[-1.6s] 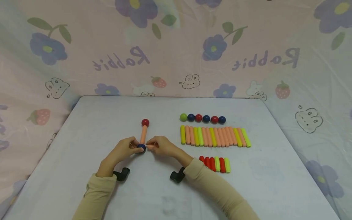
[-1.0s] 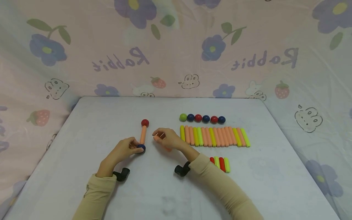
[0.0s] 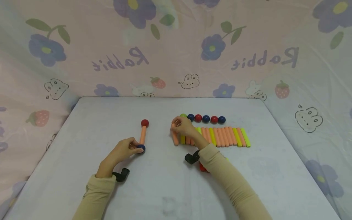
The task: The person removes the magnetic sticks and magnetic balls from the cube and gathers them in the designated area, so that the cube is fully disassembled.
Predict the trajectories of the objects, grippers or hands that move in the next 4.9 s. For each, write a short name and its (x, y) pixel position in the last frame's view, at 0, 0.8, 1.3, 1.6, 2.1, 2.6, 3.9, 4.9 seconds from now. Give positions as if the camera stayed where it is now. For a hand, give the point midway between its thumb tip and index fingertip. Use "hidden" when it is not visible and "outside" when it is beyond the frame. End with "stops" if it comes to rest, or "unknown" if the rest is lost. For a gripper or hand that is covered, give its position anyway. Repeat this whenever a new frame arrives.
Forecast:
long peach magnetic stick: (144, 135) (144, 135) (143, 136) (146, 136) (150, 140) (154, 147) (154, 151) (154, 151)
red magnetic ball: (145, 123) (145, 123) (145, 123) (151, 124) (161, 131) (169, 145) (171, 147) (170, 127)
right hand: (173, 127) (178, 127) (178, 127) (175, 129) (168, 141) (166, 145) (167, 152) (170, 129)

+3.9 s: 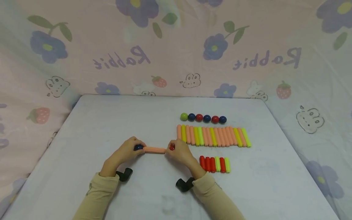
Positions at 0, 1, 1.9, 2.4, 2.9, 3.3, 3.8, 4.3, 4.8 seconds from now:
red magnetic ball: (172, 147) (171, 127) (175, 115) stops
right hand: (168, 151) (171, 128) (176, 115) (177, 115) (179, 114) (175, 120) (156, 143) (148, 151) (148, 151)

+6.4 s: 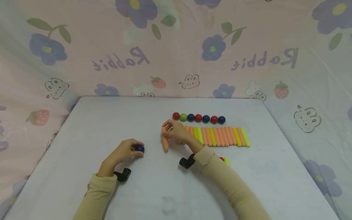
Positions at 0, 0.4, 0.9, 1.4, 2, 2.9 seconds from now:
long peach magnetic stick: (165, 139) (170, 134) (172, 134) stops
right hand: (164, 131) (169, 127) (171, 127) stops

